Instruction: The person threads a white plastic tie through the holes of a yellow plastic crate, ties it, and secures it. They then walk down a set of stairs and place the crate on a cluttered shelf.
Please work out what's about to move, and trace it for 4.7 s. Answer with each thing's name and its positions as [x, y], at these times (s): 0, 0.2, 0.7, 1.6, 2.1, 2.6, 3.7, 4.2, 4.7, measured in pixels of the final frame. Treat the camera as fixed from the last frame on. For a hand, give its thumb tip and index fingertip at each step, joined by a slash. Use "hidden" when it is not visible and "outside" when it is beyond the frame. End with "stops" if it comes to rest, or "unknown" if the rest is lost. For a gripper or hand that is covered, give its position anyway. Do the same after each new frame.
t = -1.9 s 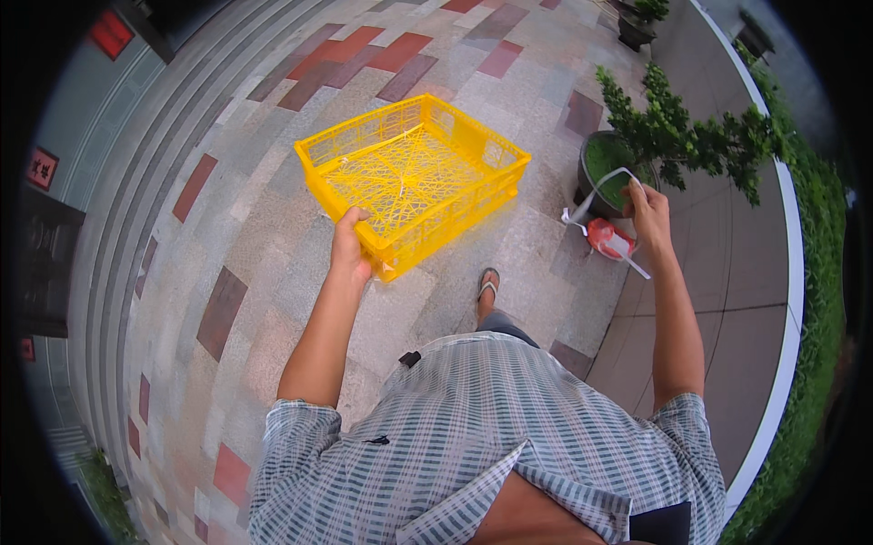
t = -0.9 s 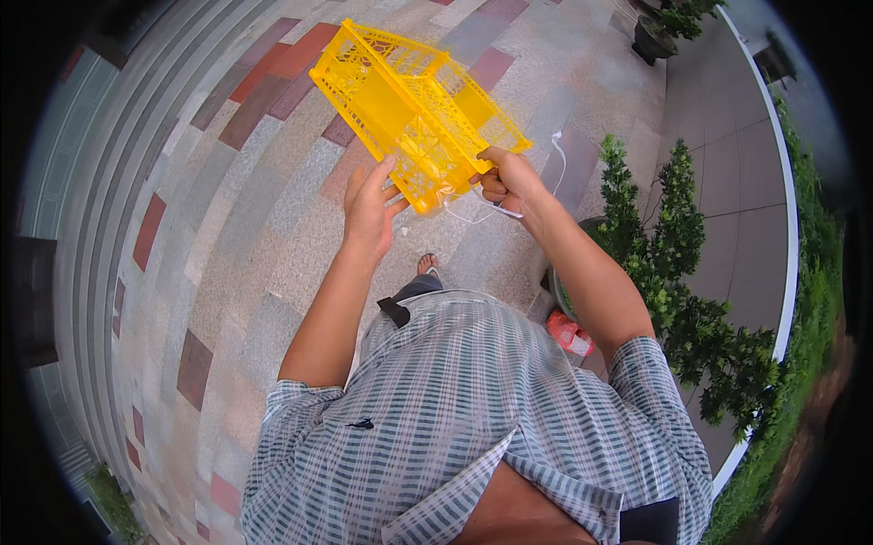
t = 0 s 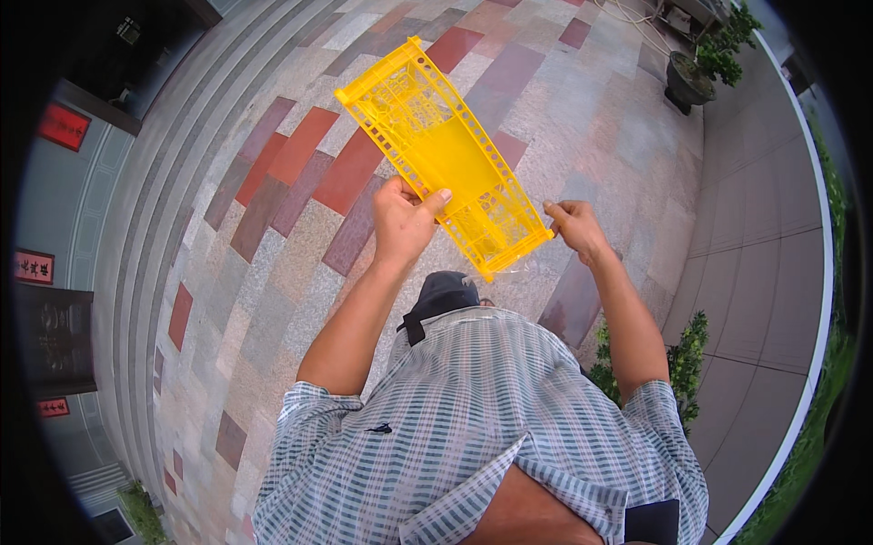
yellow plastic crate: [445, 158] [443, 117] [473, 43] outside outside outside outside outside outside
long white plastic tie: [551, 229] [572, 155] [568, 59] outside outside outside outside hidden hidden
left hand: [445, 190]/[434, 183] [444, 139]/[434, 139] [480, 59]/[471, 56] outside outside outside outside outside outside
right hand: [543, 204]/[545, 219] [556, 153]/[560, 155] [561, 65]/[571, 68] outside outside outside outside outside outside

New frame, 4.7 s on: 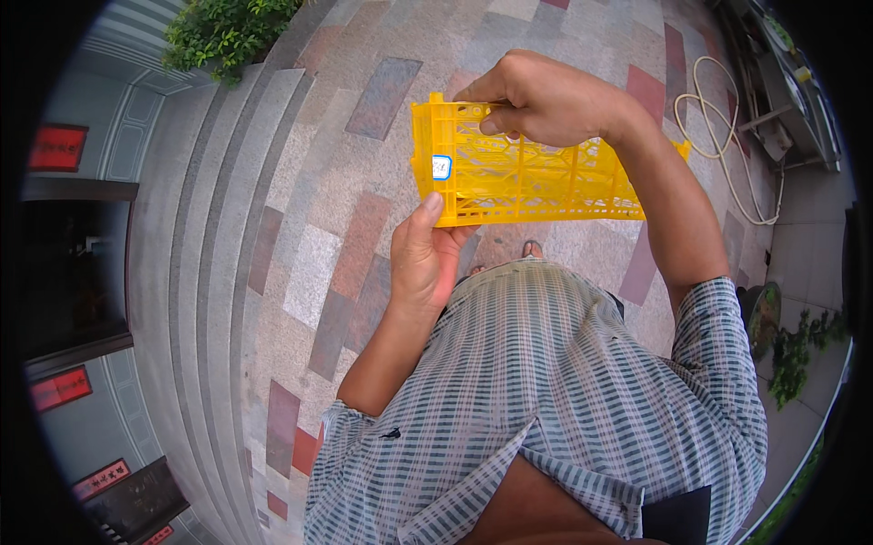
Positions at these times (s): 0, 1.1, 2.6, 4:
yellow plastic crate: [535, 170] [386, 119] [461, 120] [526, 105]
long white plastic tie: hidden [504, 91] [525, 94] [531, 117]
left hand: [429, 194]/[452, 179] [457, 176]/[424, 151] [431, 140]/[416, 134] [396, 129]/[428, 99]
right hand: [490, 132]/[461, 116] [488, 119]/[467, 99] [513, 121]/[506, 112] [527, 157]/[540, 142]

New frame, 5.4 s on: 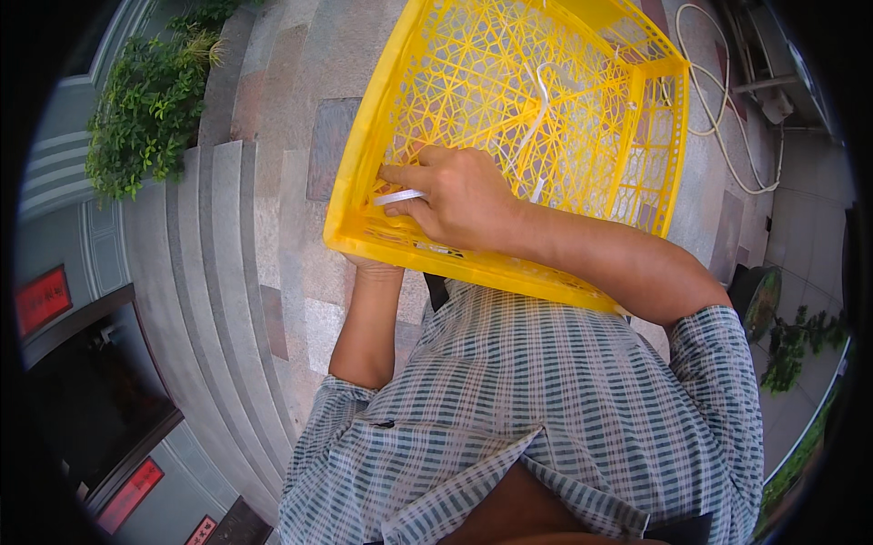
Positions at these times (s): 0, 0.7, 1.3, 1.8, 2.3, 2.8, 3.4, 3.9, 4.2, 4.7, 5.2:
yellow plastic crate: [511, 143] [463, 76] [426, 72] [424, 98] [419, 104] [414, 102] [420, 111] [433, 107] [434, 68] [420, 11] outside
long white plastic tie: [401, 198] [408, 123] [555, 36] [555, 54] [552, 69] [562, 81] [533, 67] [518, 52] [529, 21] outside outside
left hand: [339, 190]/[381, 151] [297, 196]/[325, 144] [266, 219]/[300, 175] [399, 200]/[381, 189] [409, 199]/[410, 178] [521, 161]/[499, 92] [529, 165]/[483, 85] [526, 168]/[467, 109] [480, 87]/[419, 47] [454, 29]/[406, 6] outside
right hand: [398, 211]/[387, 178] [422, 118]/[405, 98] [568, 63]/[564, 60] [579, 67]/[565, 60] [570, 80]/[562, 74] [574, 91]/[554, 64] [557, 77]/[545, 68] [554, 70]/[548, 69] [553, 36]/[546, 34] outside outside

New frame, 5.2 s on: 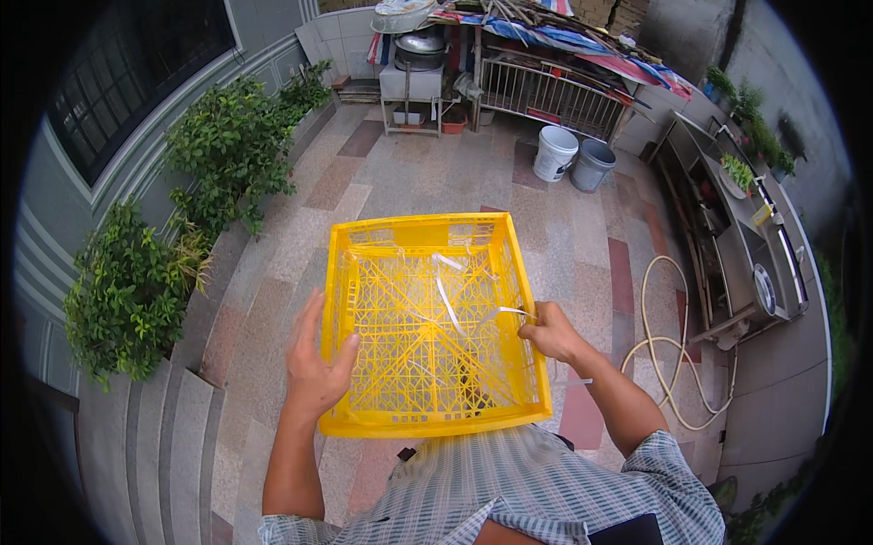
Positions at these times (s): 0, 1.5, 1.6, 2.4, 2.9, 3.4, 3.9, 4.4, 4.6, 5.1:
yellow plastic crate: [430, 327] [306, 139] [309, 132] [304, 76] [315, 30] [322, 17] [316, 13] outside outside outside
long white plastic tie: [510, 311] [462, 146] [459, 145] [360, 70] [359, 22] [355, 6] [369, 2] outside outside [386, 6]
left hand: [358, 344]/[325, 299] [285, 166]/[284, 168] [286, 161]/[286, 162] [276, 99]/[275, 101] [288, 63]/[288, 65] [302, 48]/[303, 48] [306, 32]/[307, 32] [321, 4]/[323, 5] outside outside
right hand: [520, 329]/[519, 324] [459, 148]/[461, 156] [457, 146]/[459, 154] [353, 72]/[358, 78] [350, 31]/[354, 31] [350, 8]/[354, 12] [367, 1]/[371, 0] outside outside [388, 4]/[392, 4]

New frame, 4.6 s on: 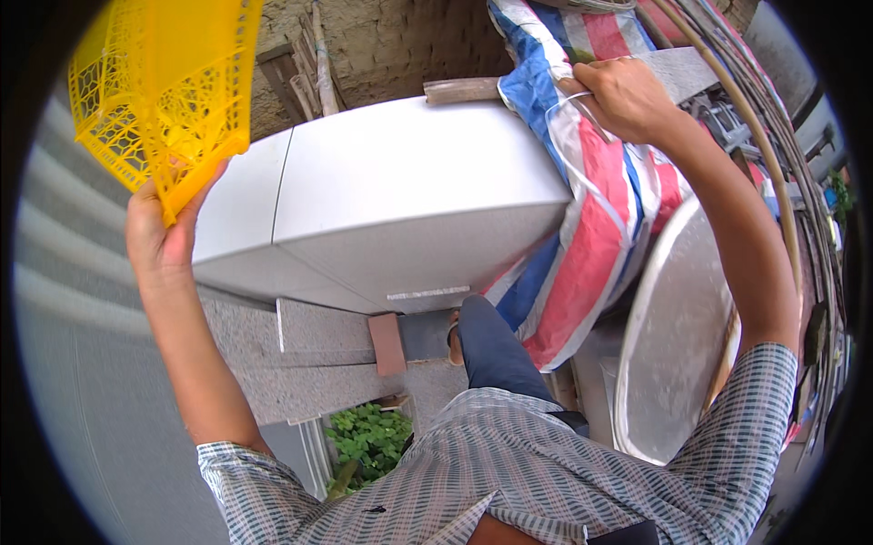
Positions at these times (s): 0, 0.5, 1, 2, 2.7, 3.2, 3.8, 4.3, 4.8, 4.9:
yellow plastic crate: [166, 82] [191, 37] [181, 27] [201, 67] [225, 57] [235, 38] [242, 30] [267, 15] [250, 28] [248, 34]
long white plastic tie: [570, 101] [521, 115] [531, 119] [549, 115] [551, 118] [552, 119] [547, 117] [546, 115] [555, 115] [558, 115]
left hand: [172, 163]/[178, 145] [174, 103]/[179, 105] [167, 79]/[174, 81] [179, 81]/[180, 84] [198, 84]/[201, 96] [215, 85]/[214, 93] [222, 81]/[221, 86] [237, 71]/[235, 71] [229, 70]/[227, 75] [229, 70]/[226, 76]
right hand: [566, 90]/[590, 90] [520, 94]/[539, 99] [535, 99]/[551, 101] [554, 95]/[560, 94] [561, 99]/[563, 95] [558, 102]/[564, 98] [555, 99]/[563, 98] [554, 98]/[562, 96] [563, 97]/[568, 94] [564, 97]/[569, 93]

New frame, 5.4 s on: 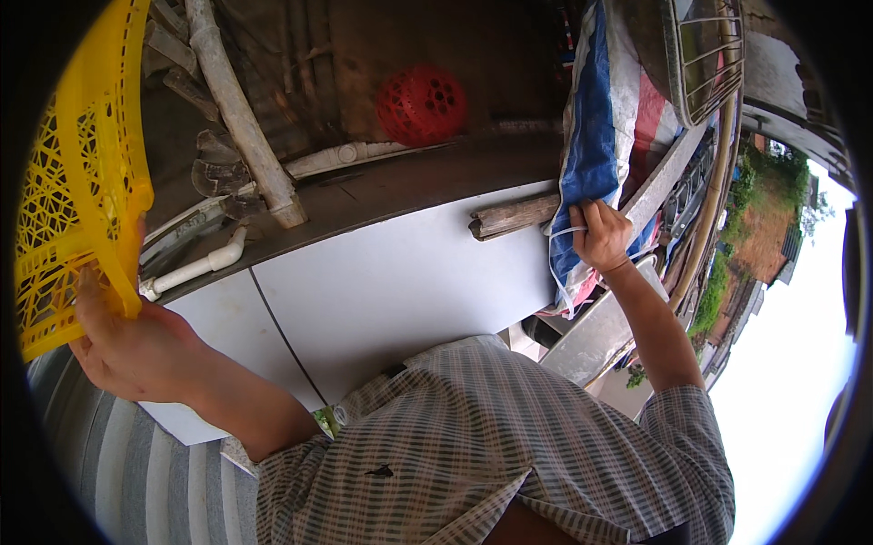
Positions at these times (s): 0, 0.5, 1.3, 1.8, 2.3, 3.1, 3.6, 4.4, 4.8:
yellow plastic crate: [82, 177] [105, 183] [100, 160] [100, 134] [118, 86] [185, 3] [224, 9] [280, 117] [328, 296]
long white plastic tie: [563, 232] [567, 235] [566, 238] [564, 233] [561, 233] [556, 229] [553, 221] [557, 208] [580, 207]
left hand: [78, 277]/[73, 265] [90, 259]/[85, 259] [86, 253]/[85, 244] [100, 260]/[97, 247] [100, 243]/[91, 222] [140, 260]/[119, 212] [139, 284]/[117, 220] [171, 422]/[143, 373] [246, 471]/[225, 438]
right hand: [578, 208]/[583, 208] [580, 211]/[586, 208] [581, 214]/[587, 212] [577, 212]/[583, 211] [573, 211]/[583, 215] [568, 209]/[579, 217] [564, 204]/[577, 210] [570, 192]/[580, 199] [589, 197]/[587, 200]

